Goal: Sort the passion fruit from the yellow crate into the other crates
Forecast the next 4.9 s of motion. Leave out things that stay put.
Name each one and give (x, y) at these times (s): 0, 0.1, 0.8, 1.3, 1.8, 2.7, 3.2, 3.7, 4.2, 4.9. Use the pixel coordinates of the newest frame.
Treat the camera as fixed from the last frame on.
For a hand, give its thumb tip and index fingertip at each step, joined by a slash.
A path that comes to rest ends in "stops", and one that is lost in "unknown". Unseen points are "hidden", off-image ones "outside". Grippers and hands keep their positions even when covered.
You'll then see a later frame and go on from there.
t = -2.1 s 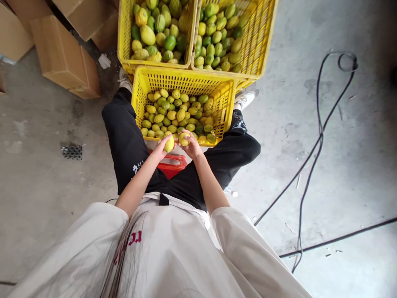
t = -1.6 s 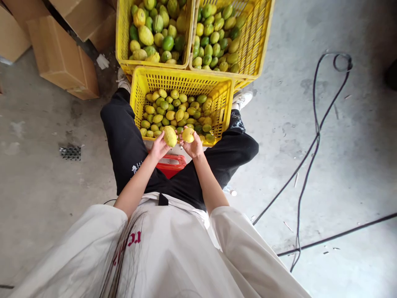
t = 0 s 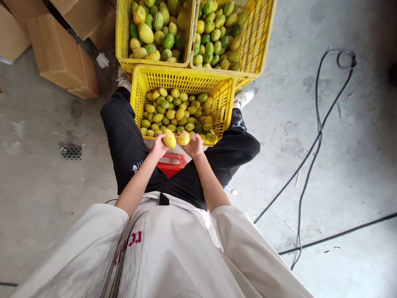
right hand: (187, 131)/(184, 131) (187, 131)/(185, 130) (187, 128)/(181, 132) (180, 135)/(182, 134) (186, 135)/(182, 131) (183, 134)/(181, 131) (182, 133)/(179, 131) (187, 132)/(183, 129) (184, 132)/(182, 132) (182, 134)/(182, 133)

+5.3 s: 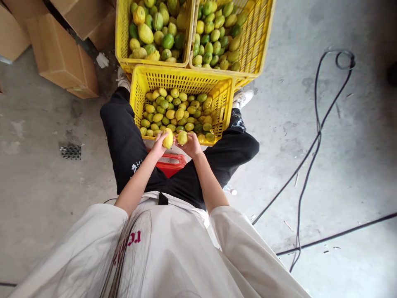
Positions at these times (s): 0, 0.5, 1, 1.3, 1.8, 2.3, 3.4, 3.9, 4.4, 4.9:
right hand: (185, 131)/(181, 131) (183, 132)/(184, 133) (178, 137)/(180, 132) (183, 135)/(181, 131) (180, 136)/(180, 133) (181, 129)/(181, 132) (185, 128)/(182, 134) stops

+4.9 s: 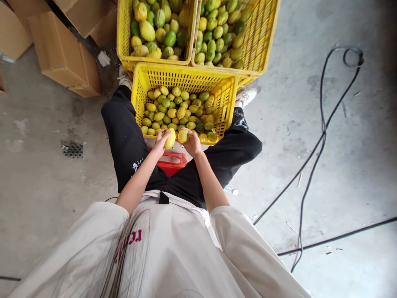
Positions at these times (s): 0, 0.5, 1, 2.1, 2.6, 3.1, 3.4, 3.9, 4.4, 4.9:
right hand: (186, 129)/(183, 129) (183, 130)/(186, 131) (185, 130)/(185, 128) (183, 132)/(186, 131) (186, 130)/(184, 129) (183, 131)/(184, 131) (180, 135)/(181, 133) (183, 132)/(181, 131) (184, 133)/(184, 131) (187, 134)/(183, 129)

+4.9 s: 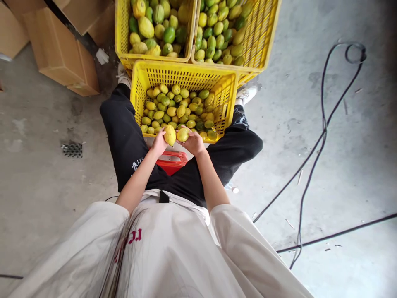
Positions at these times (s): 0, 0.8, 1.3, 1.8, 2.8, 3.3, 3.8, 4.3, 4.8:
left hand: (166, 131)/(169, 123) (173, 131)/(169, 126) (170, 132)/(170, 124) (172, 131)/(168, 125) (174, 132)/(169, 127) (176, 135)/(169, 128) (172, 133)/(167, 129) (172, 131)/(165, 127) (167, 132)/(168, 125)
right hand: (187, 133)/(183, 127) (187, 129)/(183, 129) (181, 127)/(181, 129) (179, 135)/(182, 128) (182, 128)/(183, 131) (180, 130)/(183, 131) (179, 130)/(181, 130) (185, 129)/(184, 128) (186, 129)/(185, 127)

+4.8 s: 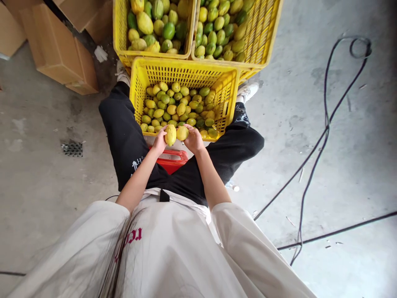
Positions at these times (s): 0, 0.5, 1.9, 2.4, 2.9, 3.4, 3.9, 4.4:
large oval yellow fruit: (171, 135) (173, 133) (172, 133) (171, 135) (169, 138) (159, 96) (148, 47) (148, 47)
yellow fruit with greenish patch: (182, 132) (183, 134) (184, 133) (182, 135) (205, 94) outside stops
left hand: (167, 131)/(169, 123) (176, 131)/(173, 125) (171, 130)/(169, 122) (172, 128)/(173, 124) (166, 128)/(172, 128) unknown
right hand: (187, 127)/(186, 126) (183, 129)/(183, 125) (188, 127)/(186, 125) (179, 126)/(181, 130) (212, 87)/(200, 88) (219, 96)/(217, 96) (213, 107)/(208, 108) (208, 102)/(206, 106)

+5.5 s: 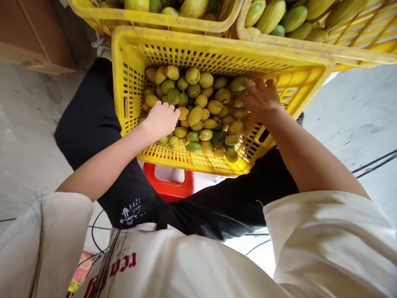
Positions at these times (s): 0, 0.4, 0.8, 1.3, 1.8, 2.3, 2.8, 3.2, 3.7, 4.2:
large yellow-green fruit with knobby tip: hidden hidden (262, 121) (263, 104) (210, 173) (204, 169) (195, 159) (196, 161) (200, 159) (196, 154)
small round yellow fruit: hidden hidden hidden hidden (154, 163) (159, 156) (166, 154) (163, 159) (166, 154) (165, 156)
left hand: (182, 122)/(181, 116) (175, 123)/(175, 115) (172, 141)/(174, 135) (173, 149)/(179, 140) (156, 167)/(159, 152) (161, 149)/(161, 150) (165, 145)/(171, 150) (173, 156)/(168, 155) (170, 149)/(168, 150) (171, 148)/(169, 151)

